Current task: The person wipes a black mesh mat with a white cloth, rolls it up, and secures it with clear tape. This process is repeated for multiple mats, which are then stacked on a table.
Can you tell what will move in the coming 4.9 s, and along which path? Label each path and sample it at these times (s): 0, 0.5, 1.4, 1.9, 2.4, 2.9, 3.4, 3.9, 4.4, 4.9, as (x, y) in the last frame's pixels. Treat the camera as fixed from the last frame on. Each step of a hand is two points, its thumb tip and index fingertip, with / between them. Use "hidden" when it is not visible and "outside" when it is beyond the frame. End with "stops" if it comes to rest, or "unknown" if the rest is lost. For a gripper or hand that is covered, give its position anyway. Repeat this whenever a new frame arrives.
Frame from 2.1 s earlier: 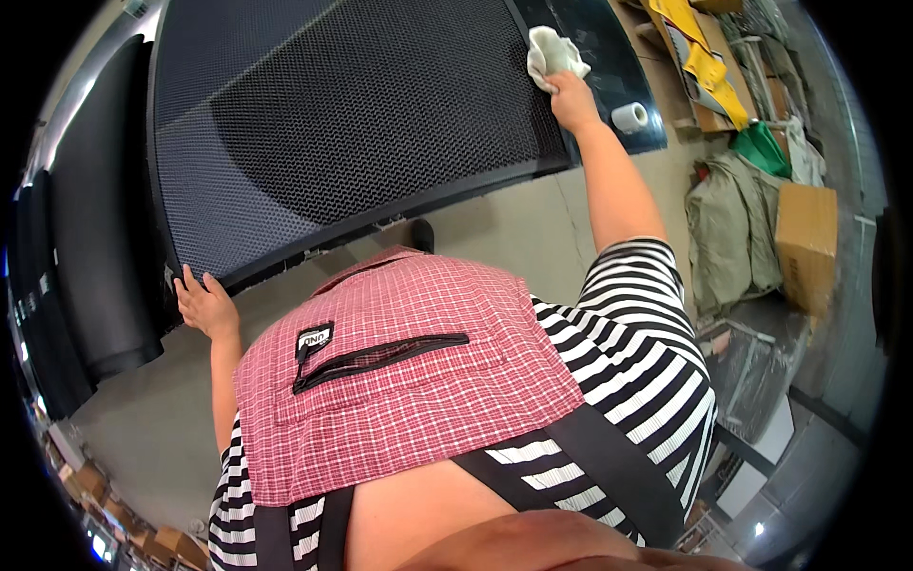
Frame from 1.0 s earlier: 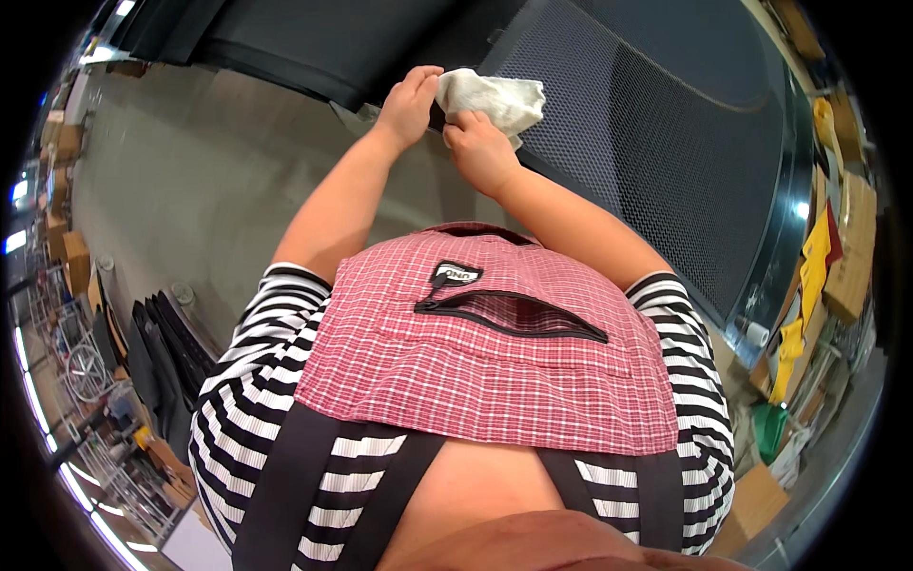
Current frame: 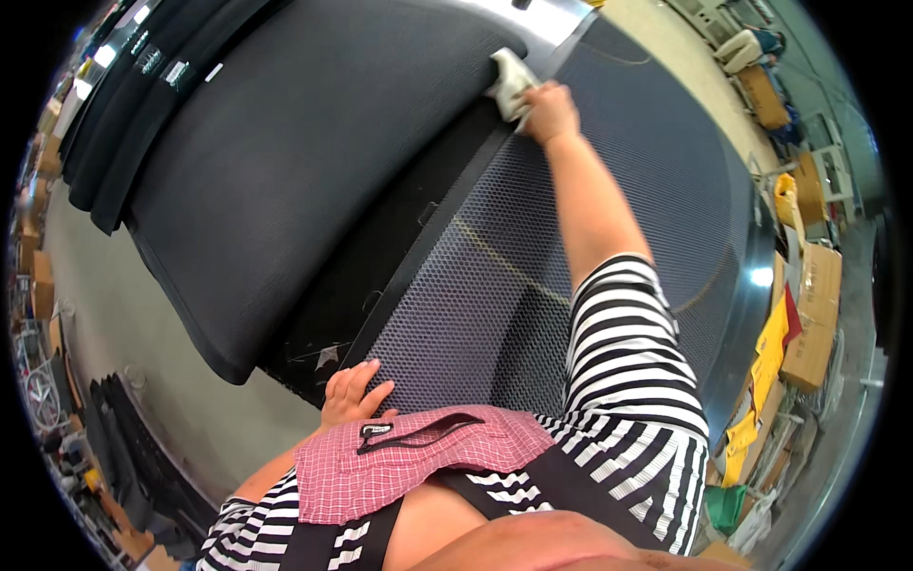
white cloth: (511, 83) (633, 137) (722, 418) (709, 431) stops
black and blue-grey mesh mat: (585, 236) (585, 236) (585, 236) (590, 261) (539, 322) (539, 317) (546, 310) (554, 304) (541, 329) (545, 334)
left hand: (394, 409)/(390, 384) (398, 403)/(394, 378) (433, 413)/(458, 411) (470, 344)/(473, 343) (462, 394)/(469, 378) (482, 377)/(474, 363) (432, 351)/(448, 346) (413, 324)/(395, 309) (405, 323)/(384, 291) (394, 354)/(401, 324)
right hand: (530, 105)/(524, 102) (653, 159)/(656, 151) (728, 437)/(737, 423) (591, 454)/(599, 441) (572, 455)/(584, 443) (594, 436)/(600, 435) (615, 444)/(609, 435) (622, 447)/(637, 454) (623, 448)/(636, 454) (627, 457)/(640, 459)

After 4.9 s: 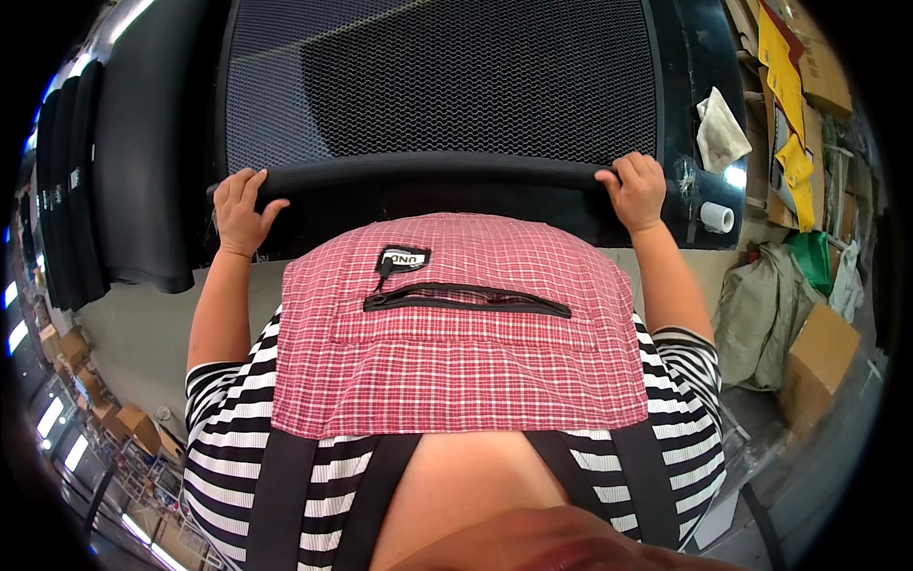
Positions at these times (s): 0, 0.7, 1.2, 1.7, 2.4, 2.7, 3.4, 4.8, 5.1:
black and blue-grey mesh mat: (442, 79) (450, 26) (405, 10) outside outside outside (420, 91) (394, 71) (390, 100)
left hand: (277, 194)/(263, 170) (271, 93)/(263, 86) (297, 96)/(272, 74) (309, 45)/(292, 36) outside (323, 21)/outside (313, 261)/(299, 202) (210, 156)/(213, 171) (213, 207)/(215, 215)
right hand: (593, 172)/(618, 171) (595, 95)/(619, 109) (593, 74)/(603, 61) (578, 76)/(606, 49) outside (552, 19)/outside (569, 227)/(578, 183) (680, 124)/(667, 115) (679, 164)/(666, 156)

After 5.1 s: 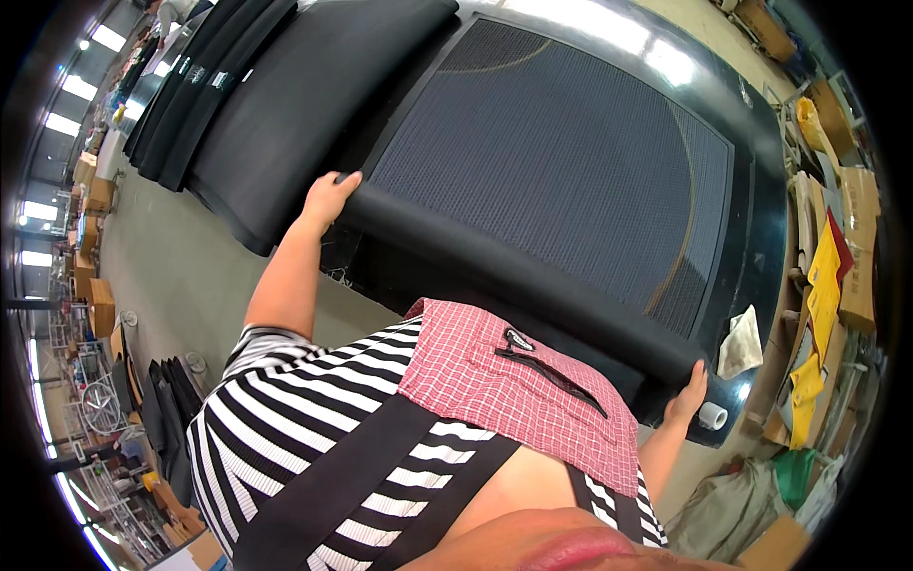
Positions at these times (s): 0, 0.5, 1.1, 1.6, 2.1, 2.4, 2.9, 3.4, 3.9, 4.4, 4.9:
white cloth: (739, 344) (739, 344) (743, 339) (717, 271) (737, 165) (652, 90) (637, 88) (584, 54) (455, 23) (396, 98) (772, 290)
black and blue-grey mesh mat: (542, 207) (559, 215) (599, 222) (591, 206) (573, 186) (560, 173) (530, 161) (485, 160) (473, 169) (488, 168) (535, 205)
left hand: (359, 176)/(350, 182) (406, 167)/(411, 156) (507, 280)/(545, 247) (523, 287)/(534, 266) (533, 299)/(546, 265) (546, 291)/(556, 261) (536, 280)/(555, 252) (531, 279)/(558, 254) (547, 260)/(547, 239) (530, 266)/(560, 252) (515, 275)/(563, 245)
right hand: (702, 363)/(695, 353) (699, 339)/(723, 330) (724, 349)/(733, 336) (716, 279)/(716, 271) (732, 157)/(736, 158) (632, 87)/(632, 87) (620, 90)/(624, 89) (571, 53)/(574, 60) (466, 36)/(462, 36) (432, 96)/(433, 90) (763, 307)/(773, 299)

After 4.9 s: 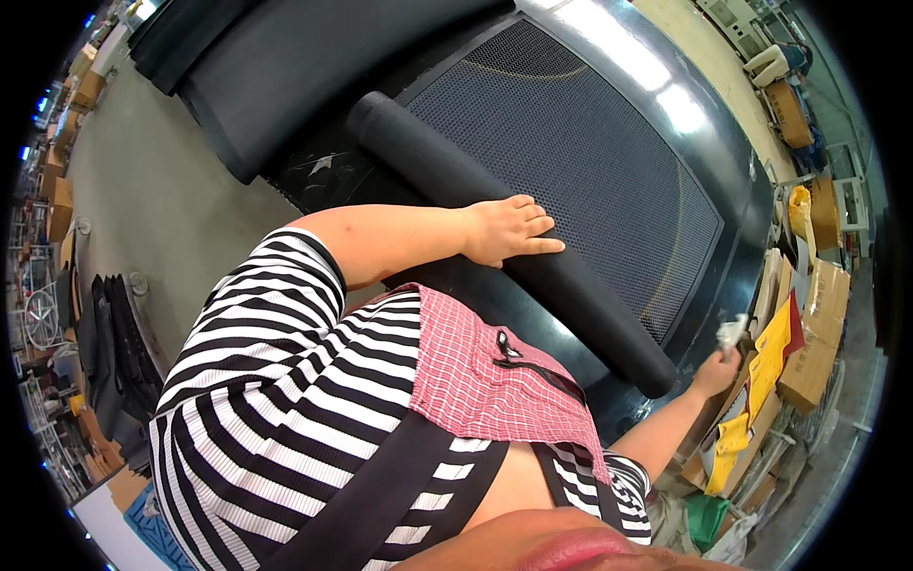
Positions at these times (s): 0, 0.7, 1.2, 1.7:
white cloth: (730, 333) (696, 349) stops
black and blue-grey mesh mat: (542, 200) (529, 193) (520, 188) (533, 182)
left hand: (504, 263)/(561, 245) (397, 89)/(394, 79) (379, 52)/(376, 59) (240, 205)/(255, 178)
right hand: (718, 345)/(728, 340) (538, 294)/(580, 253) (541, 296)/(582, 253) (553, 295)/(586, 251)

